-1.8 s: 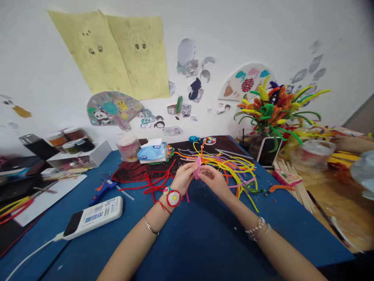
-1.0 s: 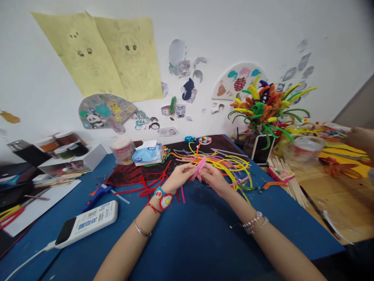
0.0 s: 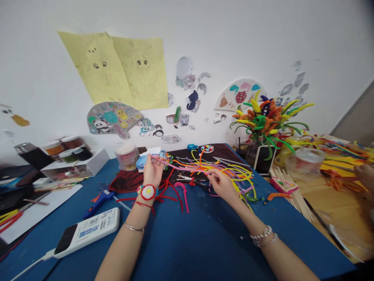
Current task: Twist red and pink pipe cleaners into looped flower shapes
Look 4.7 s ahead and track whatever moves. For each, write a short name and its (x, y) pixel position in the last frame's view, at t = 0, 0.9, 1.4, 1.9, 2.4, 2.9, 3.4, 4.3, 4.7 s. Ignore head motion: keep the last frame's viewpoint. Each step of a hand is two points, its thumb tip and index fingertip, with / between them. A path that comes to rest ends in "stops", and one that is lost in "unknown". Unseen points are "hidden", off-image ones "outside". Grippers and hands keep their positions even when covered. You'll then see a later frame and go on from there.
pink pipe cleaner: (186, 169) (187, 155) (188, 158) (197, 166) (178, 176) (190, 168) (197, 172) (193, 164) (193, 163)
left hand: (152, 153)/(155, 157) (192, 169)/(193, 169) (194, 169)/(196, 171) (201, 175)/(204, 178) (141, 150)/(142, 150) (168, 157)/(167, 154) (159, 162)/(164, 142) (172, 153)/(177, 150) (175, 157)/(180, 155)
right hand: (209, 176)/(206, 174) (200, 190)/(196, 191) (196, 186)/(193, 189) (204, 181)/(200, 185) (203, 185)/(197, 183) (211, 158)/(205, 161) (208, 142)/(205, 152) (191, 153)/(195, 163) (190, 154)/(194, 165)

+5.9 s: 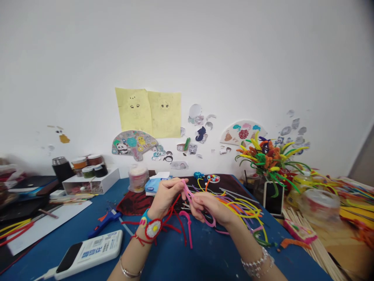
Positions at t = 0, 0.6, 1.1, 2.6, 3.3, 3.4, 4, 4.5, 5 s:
pink pipe cleaner: (196, 206) (187, 177) (207, 178) (216, 191) (220, 190) (220, 189) (219, 187) (219, 191) (218, 189)
left hand: (184, 182)/(187, 194) (166, 171)/(167, 169) (189, 185)/(190, 184) (212, 202)/(214, 204) (215, 206)/(216, 209) (216, 207)/(217, 209) (216, 208)/(220, 208) (217, 210)/(219, 210) (211, 203)/(213, 204)
right hand: (195, 197)/(203, 210) (206, 181)/(205, 190) (225, 169)/(220, 169) (229, 169)/(225, 176) (226, 170)/(221, 176) (225, 170)/(221, 175) (225, 169)/(212, 172) (224, 170)/(225, 177) (227, 173)/(219, 171)

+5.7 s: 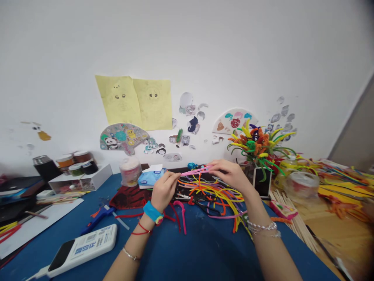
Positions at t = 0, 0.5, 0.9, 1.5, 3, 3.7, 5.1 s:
pink pipe cleaner: (195, 172) (193, 170) (189, 175) (186, 177) (177, 183) (178, 181) (175, 190)
left hand: (178, 180)/(183, 174) (173, 179)/(177, 173) (174, 181)/(179, 174) (179, 179)/(182, 176) (158, 179)/(157, 182) (160, 179)/(159, 183) (166, 185)/(167, 186)
right hand: (213, 171)/(209, 171) (210, 168)/(208, 163) (197, 179)/(191, 170) (195, 177)/(190, 176) (190, 188)/(182, 180) (192, 186)/(186, 182) (185, 194)/(181, 196)

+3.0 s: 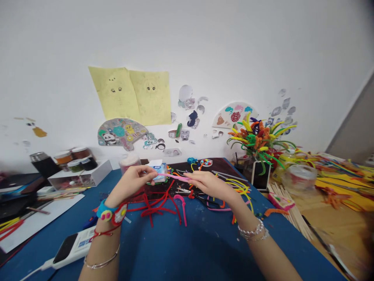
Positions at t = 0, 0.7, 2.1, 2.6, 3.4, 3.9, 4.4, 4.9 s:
pink pipe cleaner: (177, 177) (178, 176) (175, 184) (186, 179) (195, 185) (185, 173) (175, 175) (173, 176)
left hand: (158, 174)/(157, 177) (160, 174)/(159, 178) (166, 180)/(167, 180) (184, 180)/(187, 179) (196, 184)/(197, 188) (183, 172)/(185, 172) (176, 171)/(176, 171) (169, 168)/(171, 172)
right hand: (191, 183)/(182, 175) (192, 180)/(186, 177) (186, 188)/(181, 190) (189, 180)/(189, 186) (194, 172)/(193, 174) (191, 174)/(186, 173) (181, 182)/(176, 181) (182, 181)/(179, 179)

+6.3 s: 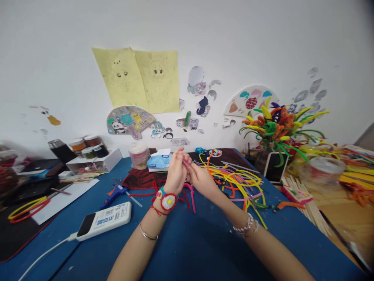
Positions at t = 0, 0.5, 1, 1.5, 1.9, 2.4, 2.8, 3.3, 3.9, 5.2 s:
pink pipe cleaner: (187, 165) (186, 162) (186, 165) (186, 168) (184, 171) (190, 170) (187, 169) (185, 171) (190, 176) (197, 177)
left hand: (183, 153)/(185, 150) (185, 156)/(190, 158) (185, 159)/(189, 163) (183, 159)/(188, 165) (181, 157)/(179, 166) (184, 157)/(186, 164) (188, 159)/(188, 165) (188, 160)/(185, 167) (196, 168)/(192, 171) (203, 176)/(204, 179)
right hand: (190, 168)/(185, 171) (189, 170)/(187, 174) (187, 172)/(186, 178) (188, 173)/(189, 181) (185, 176)/(186, 182) (192, 173)/(193, 180) (221, 205)/(218, 197) (218, 202)/(212, 196) (220, 194)/(219, 194) (226, 148)/(221, 144)

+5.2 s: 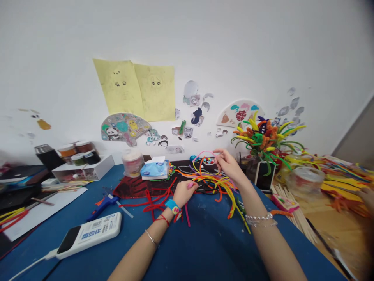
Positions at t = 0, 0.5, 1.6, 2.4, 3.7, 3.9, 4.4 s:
pink pipe cleaner: (191, 186) (188, 185) (182, 174) (189, 165) (196, 168) (194, 177) (189, 172)
light pink pipe cleaner: (205, 153) (204, 183) (199, 188) hidden hidden hidden hidden
left hand: (197, 185)/(198, 188) (195, 184)/(190, 192) (191, 170)/(193, 175) (188, 166)/(196, 161) (195, 170)/(198, 168) (193, 168)/(197, 173) (191, 168)/(192, 167)
right hand: (218, 158)/(214, 153) (203, 191)/(194, 185) (194, 177)/(187, 169) (202, 169)/(197, 169) (202, 161)/(199, 165) (199, 166)/(195, 167) (196, 170)/(191, 162)

